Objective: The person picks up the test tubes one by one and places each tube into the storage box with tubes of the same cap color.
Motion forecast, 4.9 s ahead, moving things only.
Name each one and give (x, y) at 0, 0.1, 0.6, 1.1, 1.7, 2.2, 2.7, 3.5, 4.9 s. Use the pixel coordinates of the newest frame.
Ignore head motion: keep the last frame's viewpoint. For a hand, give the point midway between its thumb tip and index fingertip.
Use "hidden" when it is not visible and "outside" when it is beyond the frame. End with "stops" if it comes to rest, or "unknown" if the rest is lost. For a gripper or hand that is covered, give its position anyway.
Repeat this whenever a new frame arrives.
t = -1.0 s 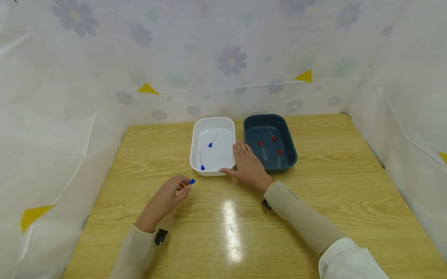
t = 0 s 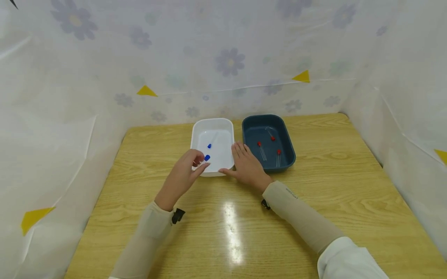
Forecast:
clear test tube with blue cap: (202, 162) (203, 160) (209, 150) (211, 149) (214, 151) (216, 153) (216, 155) (217, 157) (218, 159)
left hand: (208, 163) (210, 160) (215, 150) (218, 148) (221, 150) (221, 154) (221, 155) (222, 158) (217, 141)

